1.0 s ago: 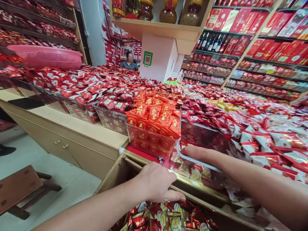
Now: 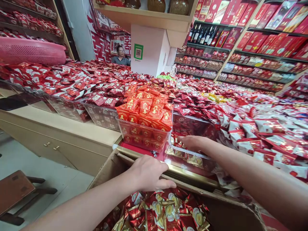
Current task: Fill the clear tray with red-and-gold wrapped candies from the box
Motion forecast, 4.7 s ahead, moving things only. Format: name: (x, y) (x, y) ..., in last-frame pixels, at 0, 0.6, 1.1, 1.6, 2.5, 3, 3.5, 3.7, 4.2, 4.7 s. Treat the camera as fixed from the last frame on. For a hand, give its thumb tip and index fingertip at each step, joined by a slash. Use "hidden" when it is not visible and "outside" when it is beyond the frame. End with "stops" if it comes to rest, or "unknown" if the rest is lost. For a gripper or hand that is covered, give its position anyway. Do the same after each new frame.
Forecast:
right hand: (189, 154)/(178, 144) (191, 154)/(182, 150) unknown

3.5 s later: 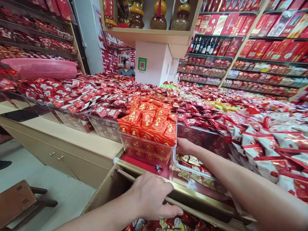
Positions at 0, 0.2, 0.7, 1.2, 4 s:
left hand: (181, 213)/(167, 194) (180, 214)/(166, 194) (181, 212)/(168, 193) (180, 211)/(164, 192) outside
right hand: (173, 151)/(174, 145) (175, 145)/(176, 146) (173, 152)/(172, 147) (176, 145)/(178, 144) unknown

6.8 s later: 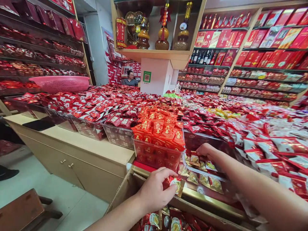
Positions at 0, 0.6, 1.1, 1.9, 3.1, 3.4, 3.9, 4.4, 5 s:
red-and-gold wrapped candy: (175, 185) (173, 181) (193, 200) (214, 151) hidden hidden hidden hidden hidden
red-and-gold wrapped candy: hidden hidden hidden hidden hidden hidden hidden outside (202, 209)
left hand: (176, 187)/(179, 179) (177, 186)/(179, 173) (197, 208)/(188, 176) (183, 188)/(183, 185) (181, 192)/(182, 192) (182, 194)/(183, 193) (185, 197)/(184, 196) outside/(215, 220) (207, 218)/(200, 203)
right hand: (191, 144)/(192, 147) (191, 157)/(193, 156) (203, 210)/(198, 198) (217, 153)/(214, 153) (206, 141)/(204, 141) outside outside (204, 221)/(198, 223) (216, 210)/(208, 202)

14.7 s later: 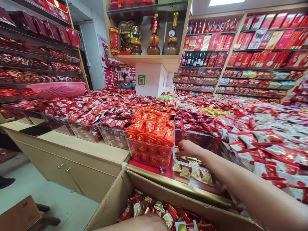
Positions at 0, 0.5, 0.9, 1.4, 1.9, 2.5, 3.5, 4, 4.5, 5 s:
red-and-gold wrapped candy: hidden hidden hidden (184, 202) (191, 206) (188, 214) (181, 155) (179, 154) (178, 153) hidden
red-and-gold wrapped candy: hidden hidden hidden hidden hidden (171, 225) (173, 210) (176, 212) (180, 209) (173, 188)
right hand: (179, 154)/(180, 151) (174, 149)/(180, 151) (185, 142)/(185, 144) (190, 206)/(186, 197) (196, 206)/(195, 195) (191, 215)/(191, 213) (187, 169)/(184, 166) unknown

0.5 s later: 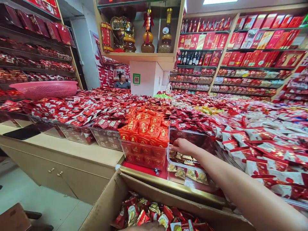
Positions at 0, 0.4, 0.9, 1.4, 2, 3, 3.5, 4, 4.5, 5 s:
red-and-gold wrapped candy: hidden hidden (177, 206) (184, 208) (181, 217) (176, 155) (174, 154) (173, 153) hidden hidden
red-and-gold wrapped candy: hidden hidden hidden hidden (164, 229) (167, 213) (170, 215) (174, 212) (167, 190) (173, 194)
right hand: (169, 149)/(175, 150) (179, 142)/(179, 144) (183, 209)/(180, 199) (189, 209)/(189, 197) (184, 218)/(185, 215) (182, 169)/(179, 166) unknown

